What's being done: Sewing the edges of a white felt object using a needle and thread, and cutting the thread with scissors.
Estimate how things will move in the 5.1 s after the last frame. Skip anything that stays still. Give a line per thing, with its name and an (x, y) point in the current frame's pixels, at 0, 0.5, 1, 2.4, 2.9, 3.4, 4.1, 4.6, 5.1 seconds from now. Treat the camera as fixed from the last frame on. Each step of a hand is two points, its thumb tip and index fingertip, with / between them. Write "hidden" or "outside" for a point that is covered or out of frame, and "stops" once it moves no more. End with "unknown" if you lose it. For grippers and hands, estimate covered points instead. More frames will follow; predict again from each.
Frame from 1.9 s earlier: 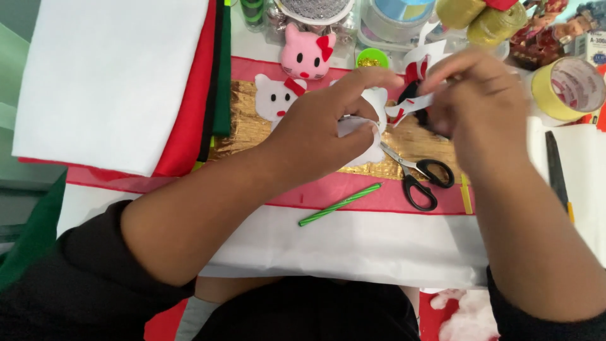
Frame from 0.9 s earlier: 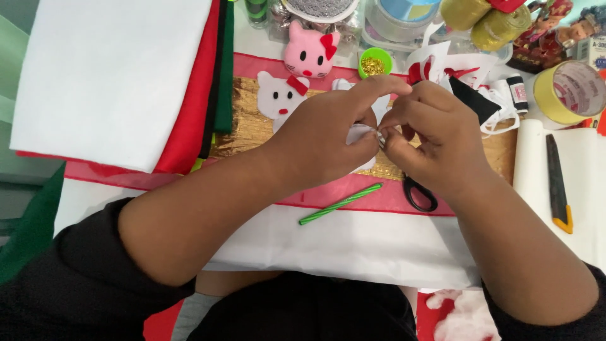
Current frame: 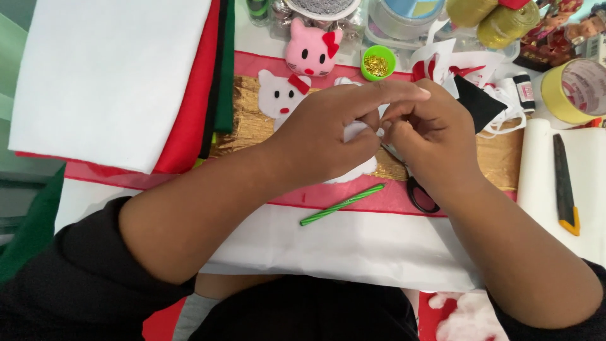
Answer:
white felt cat-head piece with stitched edge: (355, 150) (354, 146) (355, 146) (344, 161) (350, 159) (373, 140) (378, 58) (353, 54) (380, 126)
needle with white thread: (395, 117) (405, 107) (374, 116) (397, 106) (422, 92) (431, 90) (371, 141) (387, 119) (404, 112)
left hand: (364, 134)/(419, 94) (362, 117)/(404, 74) (365, 114)/(403, 72) (371, 117)/(367, 138) (369, 117)/(367, 132) (364, 108)/(370, 121) (377, 80)/(388, 81) (353, 76)/(352, 92) (378, 113)/(376, 130)
right hand: (401, 127)/(389, 128) (420, 105)/(421, 73) (386, 128)/(376, 126) (411, 107)/(409, 111) (446, 85)/(445, 88) (456, 85)/(451, 85) (379, 153)/(374, 152) (408, 119)/(394, 121) (413, 105)/(411, 105)

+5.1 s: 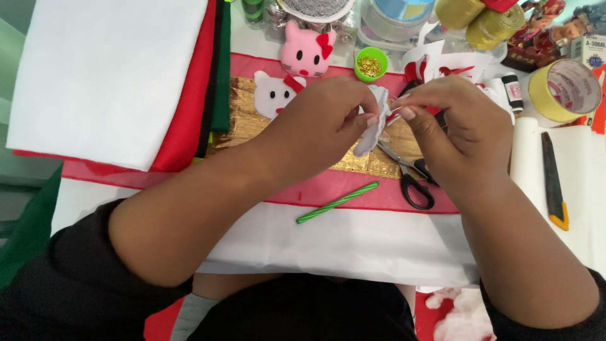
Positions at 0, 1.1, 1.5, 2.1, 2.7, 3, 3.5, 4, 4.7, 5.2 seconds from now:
white felt cat-head piece with stitched edge: (373, 125) (365, 140) (366, 145) (371, 154) (372, 143) (371, 144) (364, 148) stops
needle with white thread: (395, 111) (389, 104) (387, 106) (392, 109) (387, 109) (379, 105) hidden hidden (412, 99) (402, 106)
left hand: (371, 112)/(369, 129) (374, 112)/(380, 115) (378, 104)/(369, 108) (374, 120)/(396, 106) (380, 106)/(369, 113) (380, 112)/(374, 124) (377, 115)/(378, 114) (381, 120)/(380, 129) (371, 128)/(384, 115) (358, 121)/(384, 101)
right hand: (404, 104)/(402, 104) (399, 100)/(396, 102) (396, 104)/(395, 106) (396, 103)/(393, 105) (402, 101)/(393, 89) (390, 106)/(379, 103) (373, 128)/(370, 128) (377, 120)/(377, 114) (448, 75)/(447, 82) (414, 84)/(404, 89)

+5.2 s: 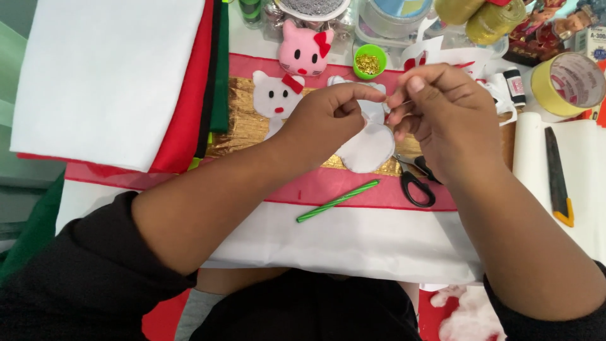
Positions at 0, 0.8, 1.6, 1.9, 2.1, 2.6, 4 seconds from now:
white felt cat-head piece with stitched edge: (365, 148) (358, 145) (357, 116) (366, 100) (367, 103) (369, 99) (355, 122)
needle with white thread: (400, 104) hidden hidden hidden hidden hidden (415, 99)
left hand: (356, 120)/(382, 99) (350, 113)/(361, 115) (343, 88)/(351, 80) (357, 86)/(360, 81) (361, 95)/(365, 91) (361, 97)/(362, 96) (353, 86)/(363, 95)
right hand: (412, 81)/(402, 87) (392, 119)/(390, 125) (373, 160)/(355, 160) (368, 115)/(383, 98) (374, 112)/(378, 108) (379, 111)/(377, 115) (464, 73)/(466, 60)

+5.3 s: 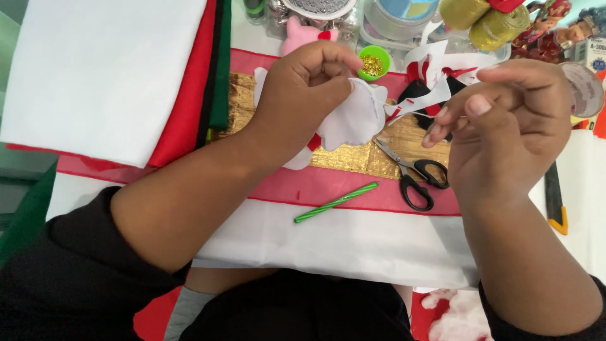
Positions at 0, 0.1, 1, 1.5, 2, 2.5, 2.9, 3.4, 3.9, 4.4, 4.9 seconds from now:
white felt cat-head piece with stitched edge: (352, 114) (352, 113) (349, 115) (354, 118) (362, 124) (368, 129) (391, 136) (393, 132) (326, 147) (304, 141) (312, 155)
needle with white thread: (417, 113) (418, 113) (441, 121) (453, 94) (473, 70) (472, 59) (529, 39) (465, 106) (409, 81) (337, 85) (349, 107)
left hand: (345, 84)/(360, 70) (345, 81)/(359, 61) (334, 79)/(343, 53) (339, 82)/(346, 62) (349, 93)/(361, 68) (350, 107)/(375, 75) (351, 113)/(378, 86) (398, 151)/(418, 102) (362, 69)/(391, 83) (344, 38)/(383, 43) (366, 65)/(399, 79)
right hand: (478, 96)/(489, 80) (482, 94)/(492, 79) (510, 94)/(518, 87) (563, 69)/(564, 40) (580, 54)/(585, 33) (577, 56)/(560, 67) (591, 48)/(560, 53) (583, 132)/(591, 47) (445, 94)/(459, 88) (425, 191)/(421, 163) (419, 181)/(412, 169)

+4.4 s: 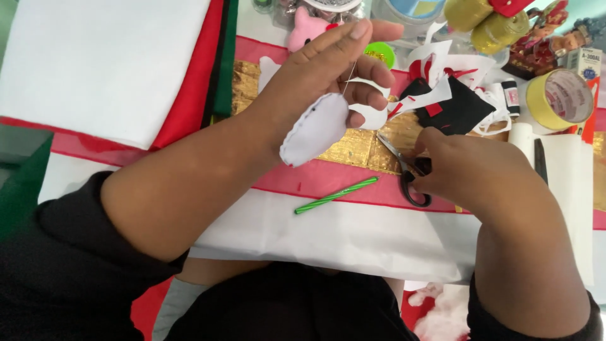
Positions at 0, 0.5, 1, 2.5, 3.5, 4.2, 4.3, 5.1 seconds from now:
white felt cat-head piece with stitched edge: (315, 129) (322, 144) (316, 138) (315, 149) (325, 169) (372, 150) (402, 137) (400, 128)
black-handled scissors: (408, 170) (405, 167) (419, 158) (400, 161) (397, 153) (406, 157) stops
needle with white thread: (351, 74) (361, 97) hidden hidden (388, 78) hidden hidden hidden
left hand: (365, 26)/(398, 35) (383, 55)/(411, 72) (368, 47)/(396, 55) (392, 74)/(420, 86) (398, 93)/(413, 102) (381, 84)/(391, 104) (385, 97)/(353, 128) (390, 113)/(382, 117)
right hand: (426, 186)/(422, 159) (421, 176)/(413, 165) (433, 180)/(420, 153) (411, 173)/(400, 165) (422, 159)/(396, 156) (396, 127)/(398, 127) (425, 110)/(435, 103) (420, 108)/(432, 98)

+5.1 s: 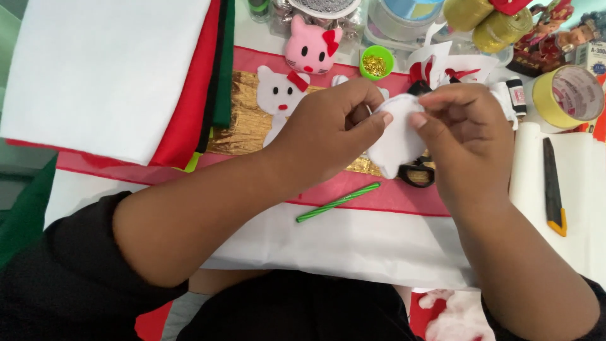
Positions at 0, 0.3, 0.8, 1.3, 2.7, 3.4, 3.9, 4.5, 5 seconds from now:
white felt cat-head piece with stitched edge: (396, 134) (385, 153) (383, 131) (389, 119) (379, 131) (400, 105) (382, 98) (391, 95) (390, 91)
left hand: (385, 120)/(377, 124) (384, 132)/(387, 141) (388, 123)/(392, 118) (385, 104)/(379, 103) (375, 110)/(390, 101) (388, 131)/(383, 133) (394, 127)/(373, 132) (385, 124)/(384, 124) (382, 124)/(393, 104)
right hand: (416, 114)/(428, 103) (402, 119)/(405, 119) (406, 122)/(403, 115) (429, 115)/(411, 109) (398, 136)/(390, 130) (404, 130)/(403, 132) (390, 131)/(393, 124) (401, 124)/(405, 121) (403, 125)/(401, 128)

